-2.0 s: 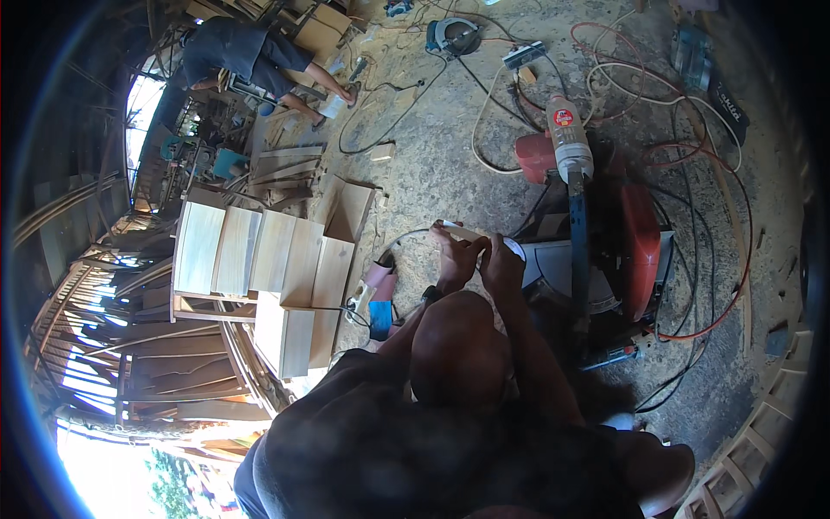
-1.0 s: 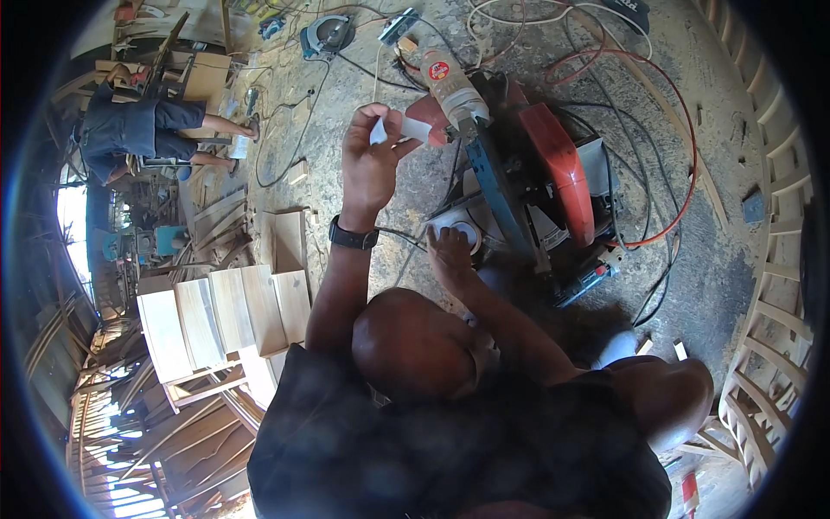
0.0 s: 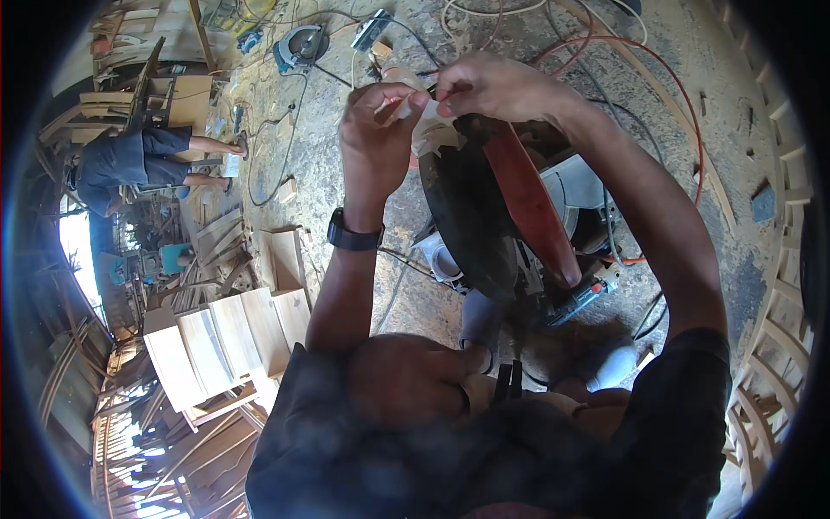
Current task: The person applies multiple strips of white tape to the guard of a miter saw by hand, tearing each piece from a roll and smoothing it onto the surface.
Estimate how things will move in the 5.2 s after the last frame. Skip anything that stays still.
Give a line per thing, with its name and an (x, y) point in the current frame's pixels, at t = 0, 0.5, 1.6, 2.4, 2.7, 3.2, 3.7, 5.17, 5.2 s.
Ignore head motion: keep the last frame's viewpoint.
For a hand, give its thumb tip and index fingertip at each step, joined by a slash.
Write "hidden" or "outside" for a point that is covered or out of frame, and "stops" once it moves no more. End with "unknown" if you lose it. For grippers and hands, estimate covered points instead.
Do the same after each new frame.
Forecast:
strip of white tape: (425, 101) (456, 141) (459, 143) (450, 138) (451, 139) (454, 140) (448, 142) hidden hidden
left hand: (420, 98)/(414, 98) (443, 120)/(434, 123) (444, 132)/(431, 127) (435, 129)/(415, 117) (439, 133)/(425, 123) (443, 135)/(426, 117) (438, 135)/(413, 123) (453, 147)/(452, 137) (453, 148)/(451, 137)
right hand: (443, 110)/(444, 99) (499, 135)/(497, 140) (478, 144)/(495, 151) (488, 143)/(483, 132) (486, 137)/(479, 132) (487, 144)/(477, 136) (480, 137)/(466, 129) (513, 78)/(506, 81) (511, 77)/(503, 81)

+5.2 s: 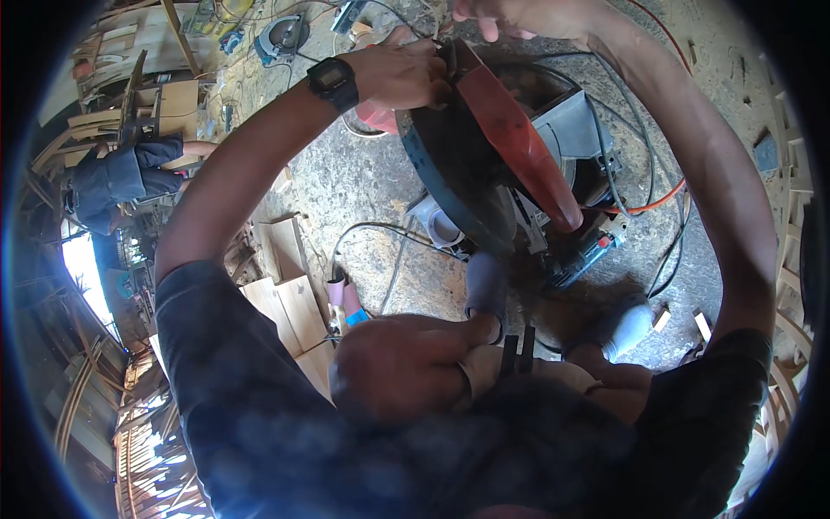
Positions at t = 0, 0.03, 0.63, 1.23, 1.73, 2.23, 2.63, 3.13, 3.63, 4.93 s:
roll of white tape: (445, 227) (445, 227) (445, 227) (445, 227) (448, 226) (450, 226) (421, 219) (401, 219) (399, 239) (428, 222)
left hand: (434, 103)/(433, 95) (435, 104)/(433, 95) (431, 118)/(437, 112) (427, 111)/(438, 113) (337, 93)/(362, 80) (422, 238)/(417, 222) (385, 234)/(406, 216) (393, 229)/(388, 215) (376, 228)/(383, 221) (409, 225)/(378, 219)
right hand: (480, 19)/(475, 26) (476, 17)/(471, 25) outside outside (419, 228)/(402, 220) (464, 259)/(462, 245) (435, 244)/(437, 234) (408, 240)/(410, 231) (400, 271)/(400, 260) (417, 230)/(419, 220)

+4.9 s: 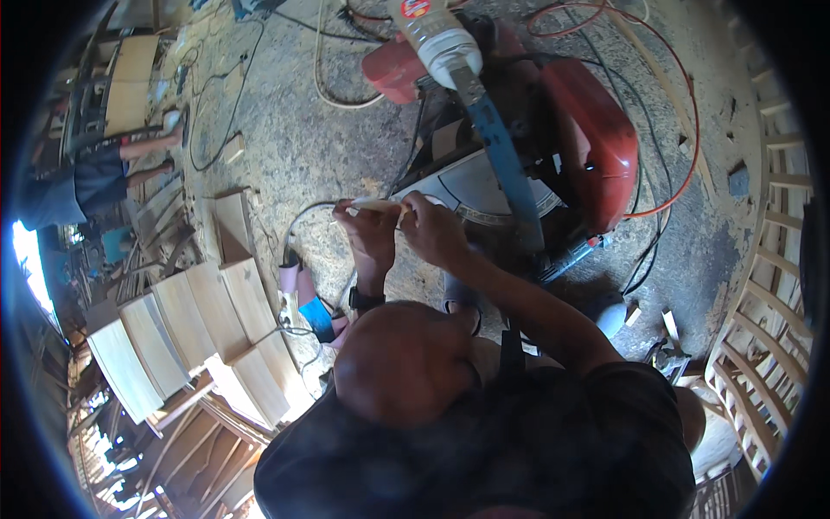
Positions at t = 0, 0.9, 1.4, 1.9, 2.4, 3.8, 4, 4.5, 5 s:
roll of white tape: (425, 208) (407, 199) (436, 199) (425, 211) stops
strip of white tape: (373, 205) (302, 188) (218, 144) outside (466, 12) (472, 81) (468, 78) (459, 72) (450, 66)
left hand: (396, 208)/(359, 199) (323, 188)/(290, 189) (191, 144)/(187, 138) outside (483, 2)/outside (468, 64)/(452, 64) (457, 60)/(444, 61) (474, 63)/(453, 50) (456, 71)/(426, 53)
right hand: (406, 215)/(407, 203) (386, 221)/(372, 200) (383, 221)/(379, 194) outside (497, 29)/(483, 23) (495, 79)/(493, 73) (498, 79)/(492, 67) (484, 78)/(478, 67) (471, 77)/(466, 66)

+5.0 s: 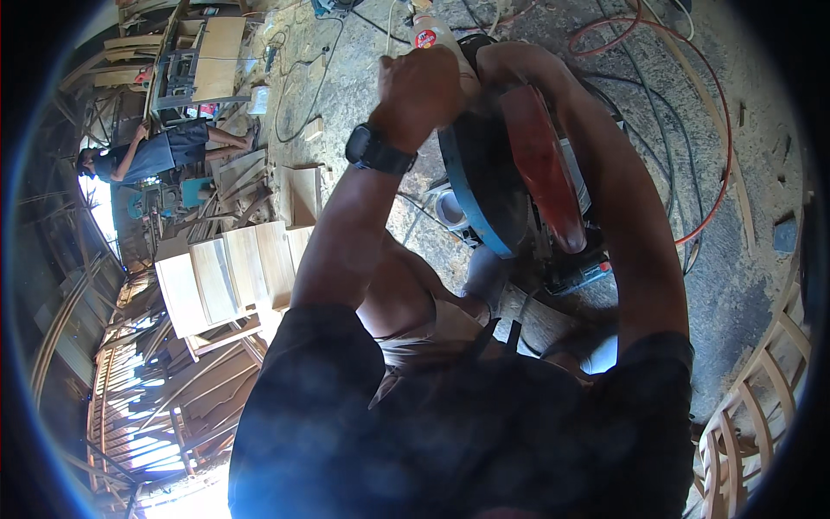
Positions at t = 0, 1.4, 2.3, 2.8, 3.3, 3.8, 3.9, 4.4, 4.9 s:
roll of white tape: (451, 209) (451, 209) (451, 209) (458, 206) (410, 219) (411, 219) (415, 215) (427, 212) (427, 210)
strip of white tape: hidden hidden hidden hidden hidden (384, 212) (388, 207) (407, 208) (402, 207)
left hand: (464, 93)/(442, 77) (447, 112)/(460, 106) (408, 99)/(429, 95) (433, 221)/(429, 199) (390, 215)/(395, 207) (362, 202)/(363, 201) (364, 201)/(366, 201) (408, 209)/(400, 197) (381, 204)/(410, 208)
right hand: (488, 96)/(490, 84) (665, 53)/(646, 35) (407, 309)/(388, 284) (464, 231)/(464, 221) (399, 238)/(402, 227) (398, 225)/(401, 210) (404, 216)/(408, 211) (414, 210)/(424, 215) (418, 213)/(428, 216)

